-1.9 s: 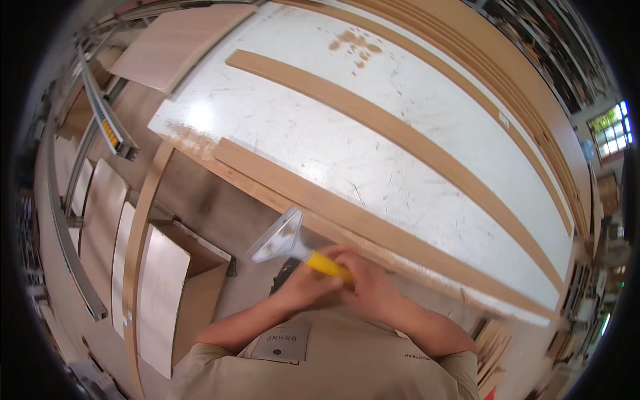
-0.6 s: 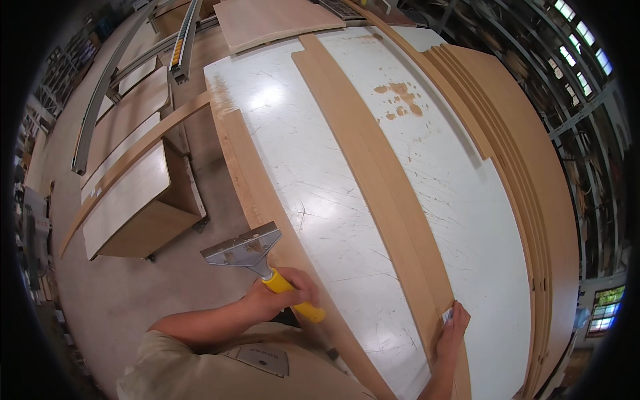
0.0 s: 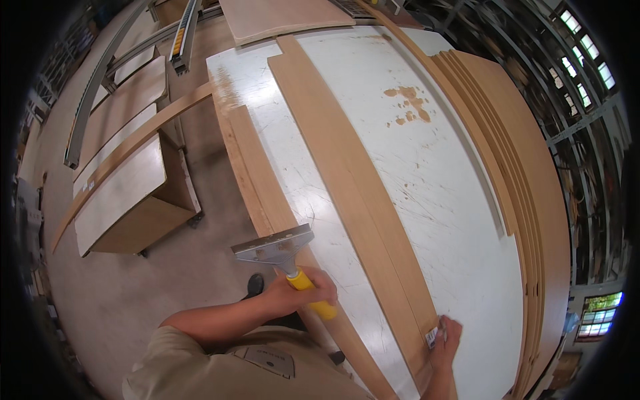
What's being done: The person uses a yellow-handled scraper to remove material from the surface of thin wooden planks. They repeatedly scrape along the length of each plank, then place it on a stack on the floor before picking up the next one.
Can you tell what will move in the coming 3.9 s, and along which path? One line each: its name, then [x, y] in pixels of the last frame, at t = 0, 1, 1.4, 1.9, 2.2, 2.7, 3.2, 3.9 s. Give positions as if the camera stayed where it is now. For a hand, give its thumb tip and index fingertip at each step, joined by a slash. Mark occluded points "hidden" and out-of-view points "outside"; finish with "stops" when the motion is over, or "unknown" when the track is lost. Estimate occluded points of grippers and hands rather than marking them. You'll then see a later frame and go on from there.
yellow-handled scraper: [290, 270] [266, 270] [267, 268] [303, 277] [325, 289] [326, 288] [343, 293] [290, 292]
thin wooden plank: [358, 225] [353, 260] stops
thin wooden plank: [378, 205] [362, 250] stops
thin wooden plank with label: [455, 97] [432, 70] [445, 101] [425, 199] [412, 233] [412, 258] [401, 275] [419, 300]
left hand: [326, 295]/[324, 297] [311, 285]/[308, 285] [310, 286]/[309, 287] [341, 305]/[340, 306] [357, 319]/[355, 320] [358, 318]/[354, 320] [366, 323]/[365, 323] [305, 314]/[305, 307]
right hand: [438, 333]/[446, 319] [485, 172]/[489, 168] [497, 253]/[500, 248] [469, 367]/[476, 355] [456, 384]/[463, 373] [456, 392]/[464, 385] outside/[457, 394] [364, 378]/[391, 364]

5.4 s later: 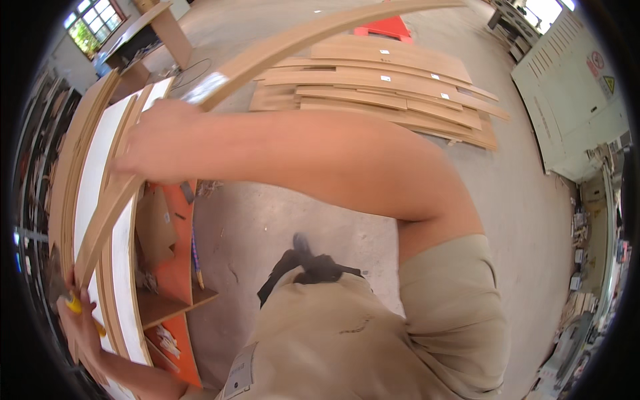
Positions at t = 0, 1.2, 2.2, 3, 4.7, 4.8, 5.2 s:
yellow-handled scraper: [70, 298] [331, 70] [343, 97] [294, 195] [134, 315] [130, 310] [115, 203]
thin wooden plank: [165, 125] [366, 64] [361, 40] [361, 40] hidden hidden hidden
thin wooden plank: [122, 215] [122, 215] [122, 215] [122, 215] [146, 327] [144, 327] [135, 305]
left hand: [81, 289]/[69, 272] [332, 73]/[328, 67] [345, 96]/[338, 95] [295, 188]/[294, 197] [131, 310]/[136, 314] [125, 304]/[130, 306] [116, 217]/[115, 227]
right hand: [153, 167]/[136, 172] [387, 81]/[382, 70] [381, 41]/[380, 39] outside [135, 262]/[126, 268] [136, 266]/[128, 271] [130, 203]/[126, 199]

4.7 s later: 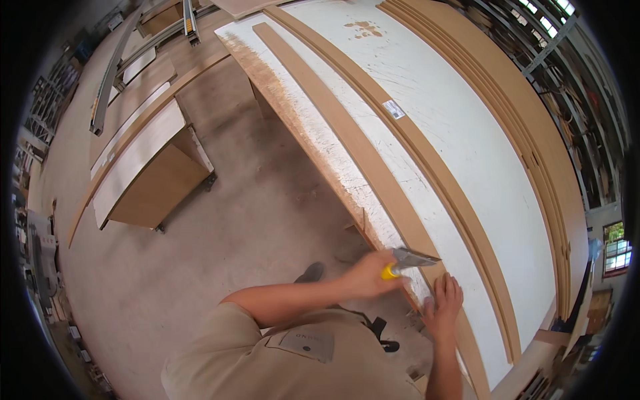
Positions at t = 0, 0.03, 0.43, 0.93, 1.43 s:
yellow-handled scraper: [396, 268] [405, 273] [479, 334] [493, 376] outside
thin wooden plank: [384, 185] [386, 187] [416, 241] [436, 290] [471, 357]
left hand: [401, 279]/[394, 270] [413, 286]/[406, 276] [463, 352]/[466, 327] [450, 384]/[469, 367] [449, 387]/[469, 378]
right hand: [429, 302]/[438, 283] [424, 305]/[434, 285] [454, 358]/[465, 347] [478, 393]/[483, 387] outside

